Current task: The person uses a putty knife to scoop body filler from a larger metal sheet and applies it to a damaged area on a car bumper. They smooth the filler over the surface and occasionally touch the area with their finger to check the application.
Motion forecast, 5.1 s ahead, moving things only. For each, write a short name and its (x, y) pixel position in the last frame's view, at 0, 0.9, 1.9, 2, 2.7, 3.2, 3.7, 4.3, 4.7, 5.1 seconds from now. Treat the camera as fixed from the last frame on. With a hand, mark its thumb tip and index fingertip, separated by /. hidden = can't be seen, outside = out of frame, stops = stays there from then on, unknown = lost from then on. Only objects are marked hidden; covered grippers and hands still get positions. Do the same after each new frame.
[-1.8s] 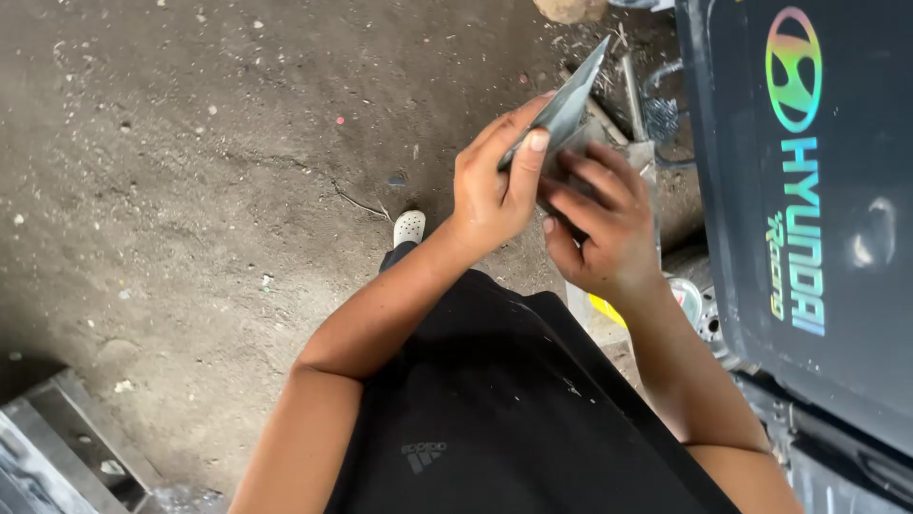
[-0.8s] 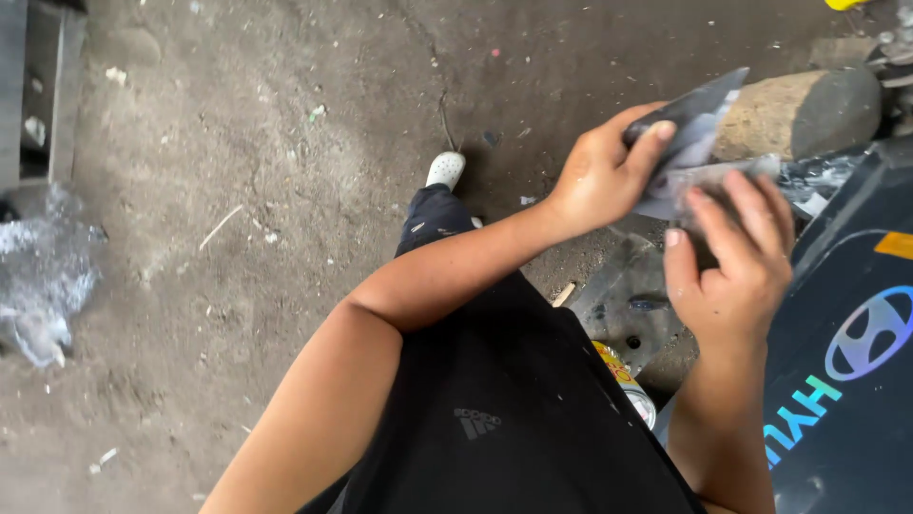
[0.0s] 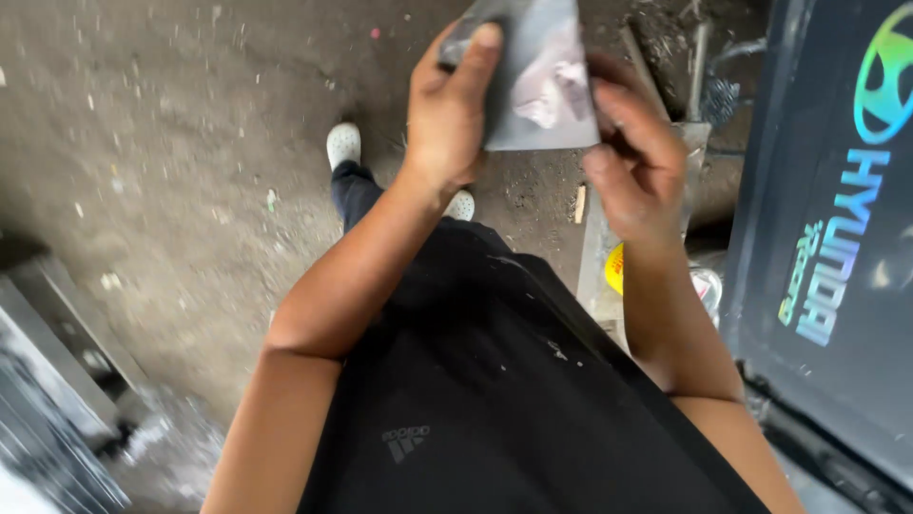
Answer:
large metal sheet with pink filler: (536, 74) (654, 43) outside outside outside outside outside outside outside outside
small metal putty knife: (605, 121) (715, 82) (772, 101) (798, 84) outside outside outside outside outside outside
left hand: (486, 36)/(505, 28) (651, 8)/(654, 12) outside outside outside outside outside outside outside outside
right hand: (594, 157)/(600, 91) (627, 167)/(677, 108) (743, 102)/(776, 122) (771, 84)/(806, 108) outside outside outside outside outside outside

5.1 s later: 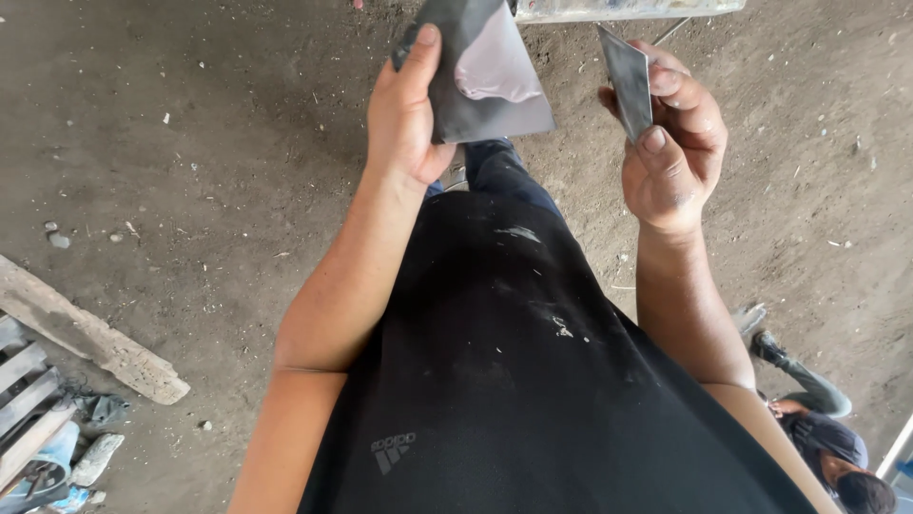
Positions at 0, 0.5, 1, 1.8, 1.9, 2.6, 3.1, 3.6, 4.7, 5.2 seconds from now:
large metal sheet with pink filler: (481, 71) outside (677, 32) outside (725, 31) (663, 40) (706, 34) (670, 48) (588, 14) (590, 26)
small metal putty knife: (628, 86) (669, 71) (798, 72) (800, 97) (862, 94) (809, 65) (800, 82) (816, 49) (694, 89) (685, 87)
left hand: (423, 34)/(446, 26) (466, 2)/(490, 30) (640, 19)/outside (702, 23)/outside (700, 29)/(709, 4) (652, 56)/(629, 28) (695, 62)/(669, 32) (617, 50)/(632, 16) (567, 28)/outside (574, 49)/(561, 17)
right hand: (650, 132)/(657, 76) (663, 118)/(679, 62) (784, 174)/(801, 114) (761, 173)/(772, 138) (829, 187)/(851, 144) (762, 144)/(766, 106) (768, 158)/(776, 118) (796, 107)/(796, 58) (673, 162)/(665, 126) (675, 166)/(663, 133)

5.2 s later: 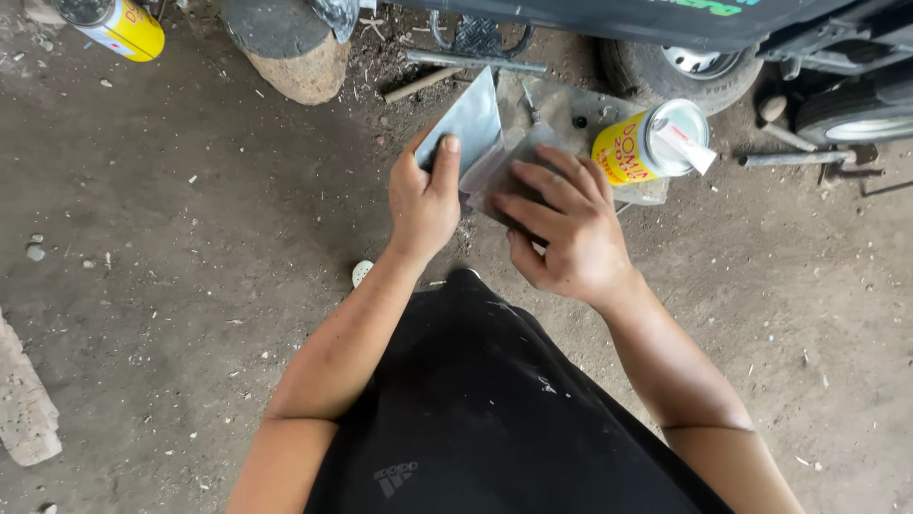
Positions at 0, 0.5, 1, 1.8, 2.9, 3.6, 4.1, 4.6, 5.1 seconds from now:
large metal sheet with pink filler: (468, 131) (483, 134) (470, 143) (468, 148) (459, 130) (496, 153) (459, 145) stops
small metal putty knife: (518, 174) (528, 171) (562, 181) (542, 172) (546, 177) (504, 220) (557, 161) (518, 172) (508, 176)
left hand: (451, 139)/(453, 125) (463, 141)/(460, 125) (425, 130)/(447, 118) (428, 137)/(443, 125) (438, 150)/(436, 123) (466, 171)/(470, 145) (423, 138)/(436, 150) (441, 150)/(441, 131) (445, 150)/(450, 139)
right hand: (519, 237)/(501, 203) (524, 231)/(508, 194) (549, 218)/(539, 179) (547, 227)/(534, 187) (539, 234)/(536, 196) (501, 247)/(484, 220) (545, 212)/(546, 170) (509, 228)/(498, 189) (500, 235)/(481, 199)

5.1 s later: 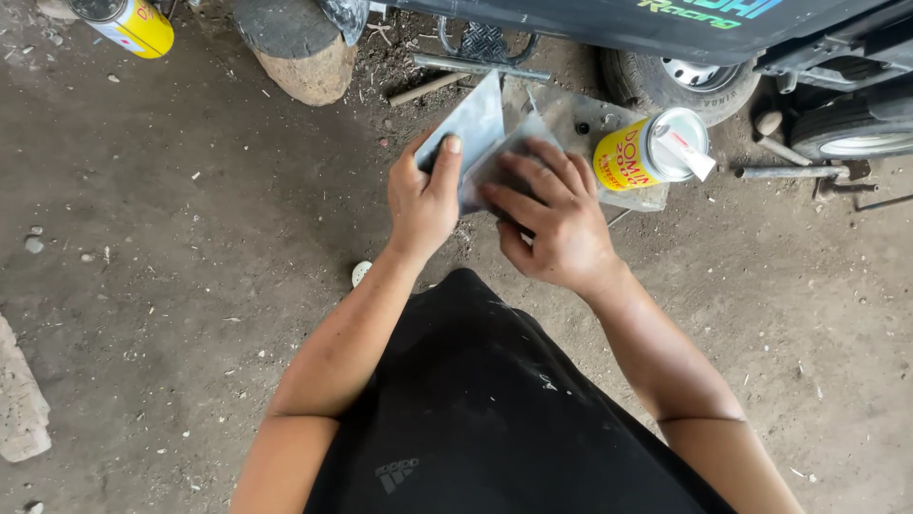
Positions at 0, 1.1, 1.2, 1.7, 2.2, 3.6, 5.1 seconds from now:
large metal sheet with pink filler: (471, 133) (466, 152) (448, 142) (398, 123) (391, 114) (386, 132) (272, 92)
small metal putty knife: (516, 167) (509, 172) (511, 172) (512, 151) (461, 163) (435, 137) (228, 82)
left hand: (454, 142)/(459, 132) (444, 136)/(451, 120) (406, 125)/(424, 115) (355, 122)/(375, 120) (366, 134)/(372, 116) (366, 141)/(369, 124) (230, 77)/(243, 68)
right hand: (507, 226)/(490, 190) (525, 240)/(510, 203) (522, 211)/(507, 174) (508, 188)/(509, 146) (469, 223)/(457, 185) (450, 197)/(430, 160) (279, 151)/(219, 104)

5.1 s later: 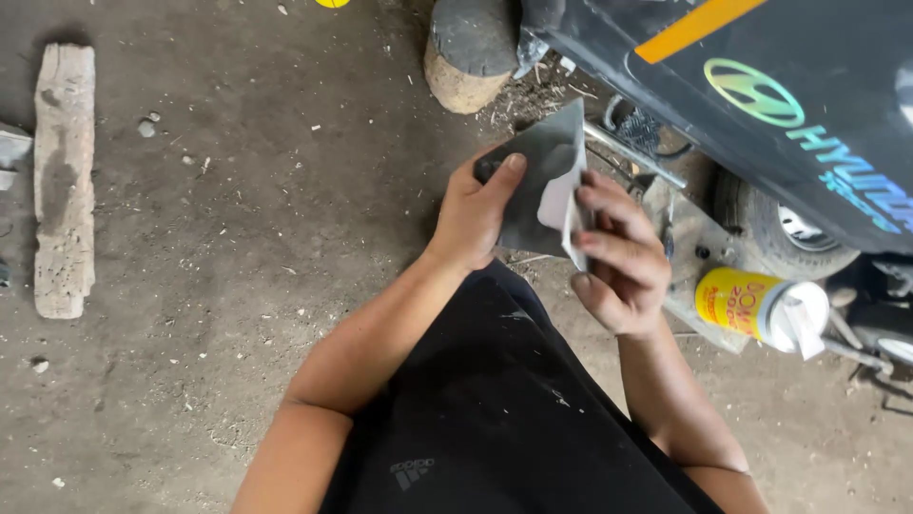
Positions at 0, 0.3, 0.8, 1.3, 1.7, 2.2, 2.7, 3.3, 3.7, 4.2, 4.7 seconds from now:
large metal sheet with pink filler: (542, 183) (475, 66) outside outside outside outside outside outside outside outside outside
small metal putty knife: (578, 214) (560, 98) outside outside outside outside outside outside outside outside outside
left hand: (518, 159)/(523, 149) (429, 47)/(448, 47) outside outside outside outside outside outside outside outside outside
right hand: (579, 280)/(577, 242) (561, 149)/(548, 107) (334, 43)/outside outside outside outside outside outside outside outside outside

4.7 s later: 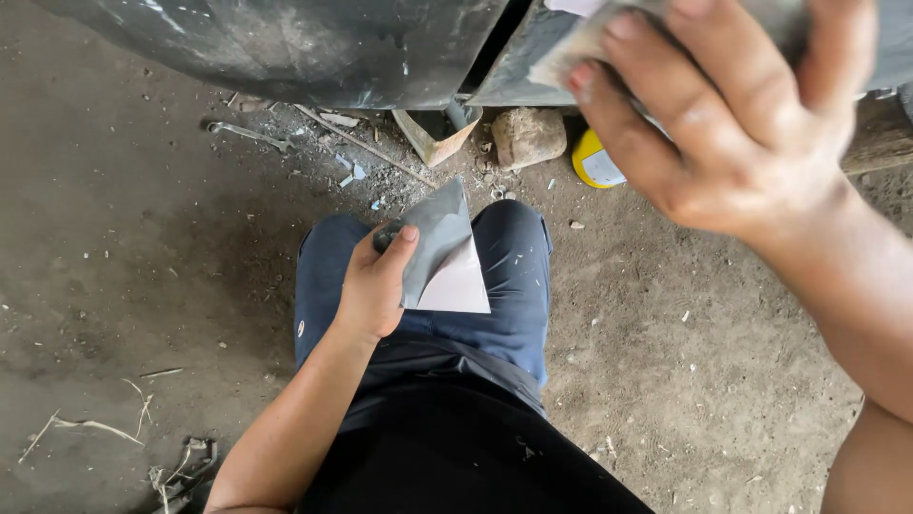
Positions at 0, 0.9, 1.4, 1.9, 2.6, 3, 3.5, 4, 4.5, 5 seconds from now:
large metal sheet with pink filler: (442, 254) (448, 262) (447, 271) (440, 276) (427, 287) (431, 288) (428, 290) (427, 289) (417, 249) (425, 253)
small metal putty knife: (599, 40) outside (554, 24) (520, 62) (518, 88) (499, 91) (534, 93) (522, 95) (476, 252) (477, 248)
left hand: (410, 234)/(413, 241) (416, 242)/(422, 251) (417, 251)/(418, 263) (412, 258)/(417, 266) (407, 267)/(412, 274) (410, 268)/(410, 277) (408, 269)/(413, 273) (408, 266)/(414, 267) (397, 241)/(408, 229) (401, 256)/(407, 246)
right hand: (657, 125)/(628, 84) (706, 72)/(664, 26) (663, 95)/(639, 52) (586, 109)/(559, 79) (583, 120)/(563, 96) (554, 118)/(532, 105) (537, 129)/(520, 116) (528, 131)/(508, 122) (484, 308)/(481, 259) (475, 294)/(476, 245)

